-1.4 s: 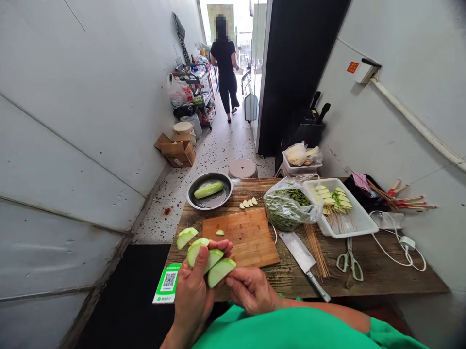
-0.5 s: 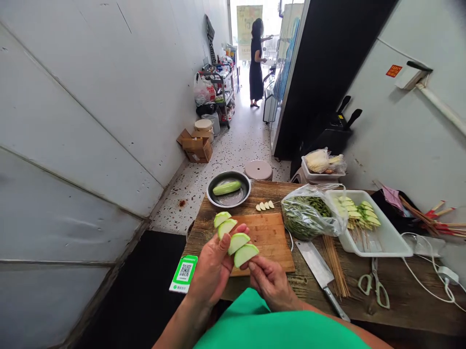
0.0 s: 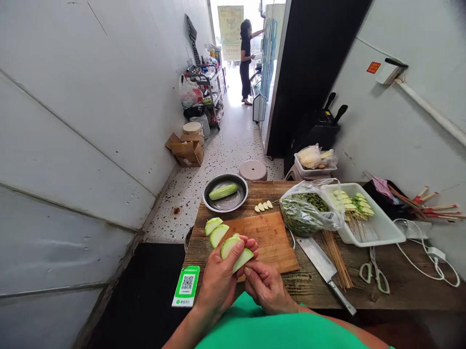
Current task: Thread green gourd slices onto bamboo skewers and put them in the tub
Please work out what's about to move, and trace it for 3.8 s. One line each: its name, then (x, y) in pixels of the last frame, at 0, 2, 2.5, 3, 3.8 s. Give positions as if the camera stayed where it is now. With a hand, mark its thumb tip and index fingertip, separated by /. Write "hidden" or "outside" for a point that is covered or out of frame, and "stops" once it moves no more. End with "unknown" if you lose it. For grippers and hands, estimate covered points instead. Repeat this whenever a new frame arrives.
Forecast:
bamboo skewer with green gourd slices: (228, 242) (353, 197) stops
steel cleaver: (322, 266) (322, 266) (319, 256) (318, 258) (300, 254)
long green gourd: (223, 191) (223, 191) (223, 191) (230, 200) (246, 222)
right hand: (246, 269)/(242, 282) (372, 201)/(367, 202) (332, 266)/(329, 271) (329, 281)/(330, 268) (304, 265)/(302, 270)

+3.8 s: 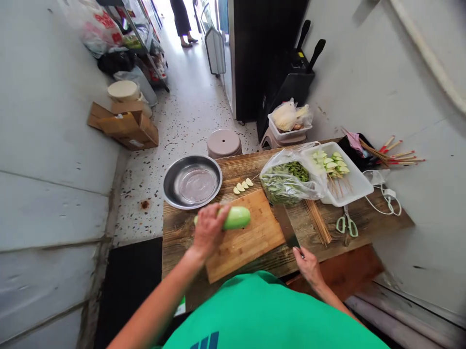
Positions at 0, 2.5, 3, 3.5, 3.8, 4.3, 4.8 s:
steel cleaver: (286, 228) (291, 221) (291, 224) (284, 229) (275, 226) (244, 222) (245, 224)
long green gourd: (224, 218) (266, 221) (266, 221) (253, 231) (247, 227) (242, 233) (240, 236)
small gourd end piece: hidden (249, 199) (254, 207) stops
left hand: (223, 222)/(228, 205) (265, 200)/(263, 199) unknown
right hand: (296, 250)/(292, 251) (323, 247)/(323, 231) (327, 251)/(323, 235) (326, 253)/(319, 245) (307, 244)/(299, 238) (273, 243)/(265, 238) (262, 245)/(262, 246)

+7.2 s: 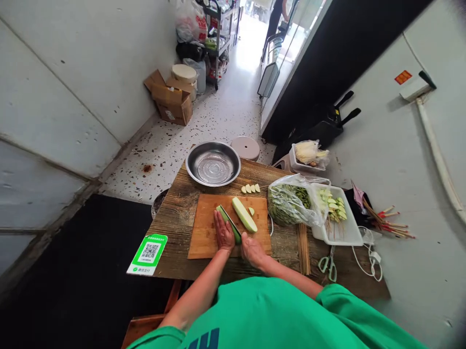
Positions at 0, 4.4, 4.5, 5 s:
steel cleaver: (232, 222) hidden (270, 244) (274, 242)
green gourd half: (229, 225) (223, 231) (218, 225) (207, 211)
left hand: (228, 222)/(219, 212) (216, 222)/(205, 213) (212, 219)/(202, 210) (215, 210)/(223, 196)

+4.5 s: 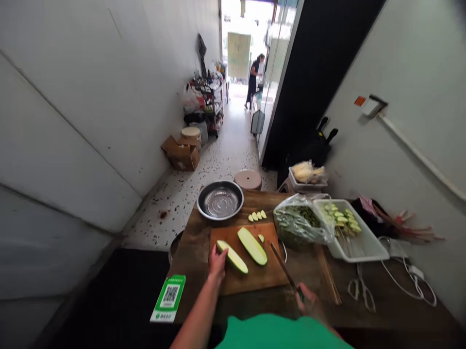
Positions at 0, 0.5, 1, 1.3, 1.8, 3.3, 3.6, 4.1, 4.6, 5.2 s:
steel cleaver: (284, 268) (289, 266) (300, 269) (301, 273) (300, 275) (279, 257) (279, 256) stops
long green gourd: (252, 246) (252, 246) (252, 246) (253, 244) (256, 270) (254, 266) (255, 265) (258, 265) (259, 265) (262, 262)
green gourd half: (232, 256) (220, 243) (231, 237) stops
left hand: (226, 249)/(217, 242) (228, 240)/(233, 226) (239, 240)/(245, 226) (261, 241)/(270, 239) (269, 264)/(266, 267) (264, 258)/(264, 259) stops
right hand: (294, 292)/(294, 293) (300, 290)/(298, 292) (309, 288)/(306, 290) (311, 289)/(308, 291) (311, 294)/(307, 295) (300, 284)/(292, 273) (300, 280)/(294, 273) stops

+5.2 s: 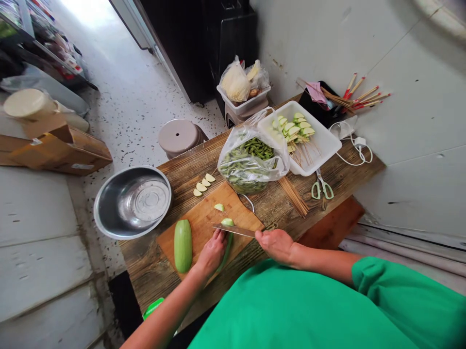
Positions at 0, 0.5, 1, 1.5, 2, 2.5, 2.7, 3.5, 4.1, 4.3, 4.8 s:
left hand: (224, 242)/(230, 237) (224, 242)/(231, 237) (226, 233)/(230, 227) (222, 217)/(223, 219) (224, 243)/(227, 240) (224, 244)/(230, 237) (223, 244)/(230, 237) (229, 218)/(227, 226) (222, 248)/(228, 241) stops

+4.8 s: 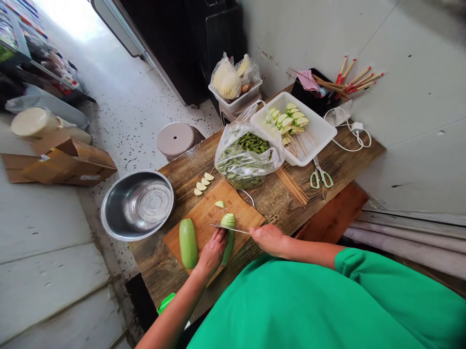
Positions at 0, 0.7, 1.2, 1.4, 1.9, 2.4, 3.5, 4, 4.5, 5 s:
steel cleaver: (232, 228) (234, 230) (230, 233) (229, 233) (231, 230) (235, 232) (229, 233) (228, 236) (227, 239) (229, 235)
left hand: (226, 241)/(232, 233) (227, 220)/(224, 226) (225, 247)/(231, 238) (225, 246)/(230, 238) (224, 245)/(230, 238) (230, 221)/(222, 233) (223, 246)/(230, 239) stops
right hand: (258, 235)/(256, 235) (259, 236)/(256, 236) (259, 241)/(256, 240) (258, 241)/(255, 241) (256, 237)/(254, 236) (257, 236)/(254, 236) (256, 241)/(253, 240) (258, 244)/(254, 242) (256, 245)/(254, 244) (256, 243)/(252, 240)

